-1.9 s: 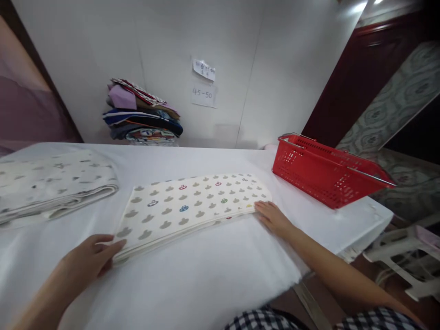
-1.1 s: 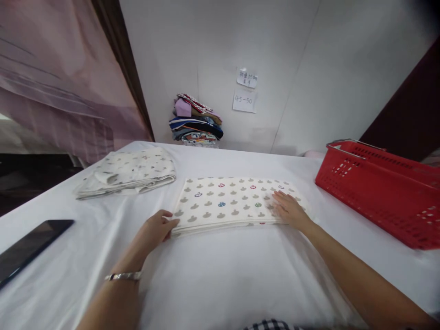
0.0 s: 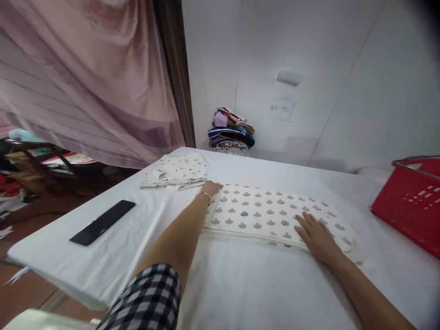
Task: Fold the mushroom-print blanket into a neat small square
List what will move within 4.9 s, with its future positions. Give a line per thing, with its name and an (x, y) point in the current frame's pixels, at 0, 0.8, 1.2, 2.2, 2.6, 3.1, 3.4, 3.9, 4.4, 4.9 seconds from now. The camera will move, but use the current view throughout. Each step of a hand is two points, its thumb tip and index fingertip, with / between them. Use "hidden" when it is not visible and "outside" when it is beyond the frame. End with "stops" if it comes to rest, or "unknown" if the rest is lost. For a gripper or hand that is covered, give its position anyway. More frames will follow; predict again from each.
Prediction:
right hand: (298, 228)/(296, 218) (297, 227)/(294, 217) (301, 226)/(297, 215) (287, 240)/(286, 247) (286, 240)/(283, 242) (288, 238)/(284, 240) (286, 239)/(283, 244) (285, 241)/(281, 241) stops

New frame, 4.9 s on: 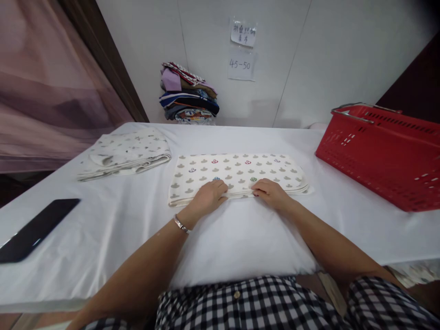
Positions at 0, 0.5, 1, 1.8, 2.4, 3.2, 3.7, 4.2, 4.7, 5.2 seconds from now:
left hand: (224, 195)/(225, 196) (225, 192)/(226, 194) (228, 195)/(229, 193) (227, 193)/(228, 195) (227, 193)/(229, 194) (227, 193)/(229, 194) (228, 195)/(229, 194) (225, 188)/(223, 193) (212, 188)/(207, 176) (202, 175)/(194, 167)
right hand: (255, 191)/(251, 192) (252, 194)/(249, 193) (252, 192)/(249, 192) (302, 193)/(294, 188) (300, 191)/(296, 189) (295, 190)/(291, 192) (295, 194)/(289, 190) (287, 185)/(281, 184) (248, 169)/(249, 160) (271, 163)/(274, 156)

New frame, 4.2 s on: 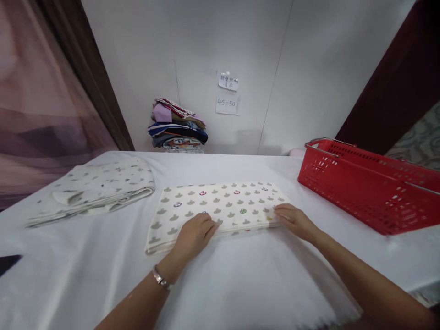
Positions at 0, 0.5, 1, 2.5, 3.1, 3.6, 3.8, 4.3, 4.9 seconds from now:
white mushroom-print blanket: (220, 208) (221, 210) (226, 210) (228, 211) (228, 211) (231, 209) (227, 210) (226, 212) (222, 213)
left hand: (215, 225)/(213, 231) (201, 224)/(196, 210) (191, 210)/(182, 201) (200, 195)/(192, 186) (170, 216)/(163, 207) (163, 230)/(154, 230) (166, 235)/(156, 228) (150, 233)/(150, 234) (152, 251)/(148, 243)
right hand: (278, 216)/(272, 215) (238, 199)/(239, 189) (261, 191)/(262, 184) (203, 201)/(204, 190) unknown

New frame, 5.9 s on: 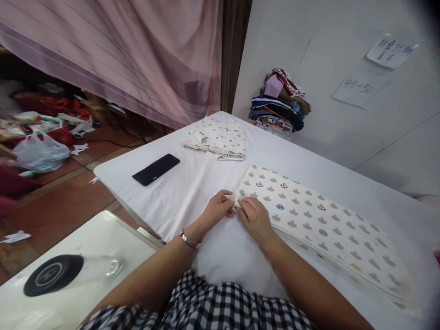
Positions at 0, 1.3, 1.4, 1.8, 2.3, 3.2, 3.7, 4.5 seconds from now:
left hand: (234, 204)/(234, 195) (238, 202)/(235, 195) (240, 202)/(235, 196) (233, 204)/(234, 195) (233, 202)/(234, 188) (258, 202)/(257, 188) (258, 202)/(255, 187) (262, 198)/(256, 185)
right hand: (239, 207)/(237, 205) (238, 210)/(235, 207) (237, 210)/(235, 209) (249, 221)/(245, 207) (245, 233)/(246, 210) (278, 240)/(282, 215) (318, 235)/(321, 220) (355, 233)/(361, 225)

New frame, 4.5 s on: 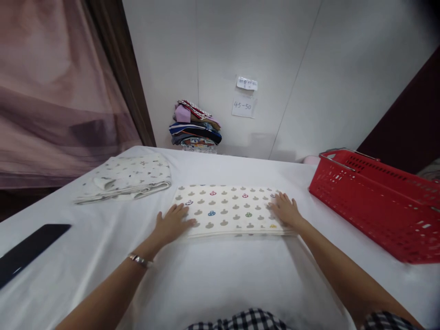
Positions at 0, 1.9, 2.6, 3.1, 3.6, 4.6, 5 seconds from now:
right hand: (271, 204)/(273, 196) (268, 186)/(273, 184) (258, 200)/(256, 194) (239, 223)/(236, 221) (238, 220)/(235, 225) (237, 227)/(233, 225) (238, 224)/(234, 224)

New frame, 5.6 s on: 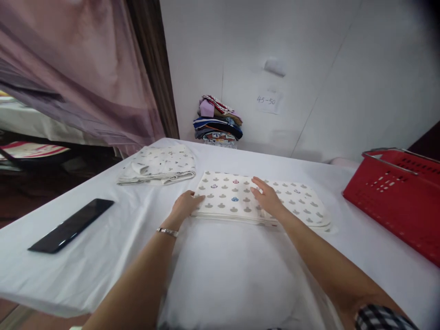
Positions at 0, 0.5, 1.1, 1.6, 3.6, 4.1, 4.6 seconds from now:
white mushroom-print blanket: (254, 198) (253, 199) (254, 202) (254, 202) (299, 196) (294, 195) (291, 198)
left hand: (204, 196)/(196, 195) (204, 198)/(197, 195) (204, 203)/(197, 193) (202, 205)/(198, 193) (315, 179)/(308, 173) (291, 189)/(286, 181) (298, 207)/(292, 196)
right hand: (251, 190)/(247, 183) (221, 213)/(219, 217) (219, 216)/(218, 222) (209, 214)/(207, 217) unknown

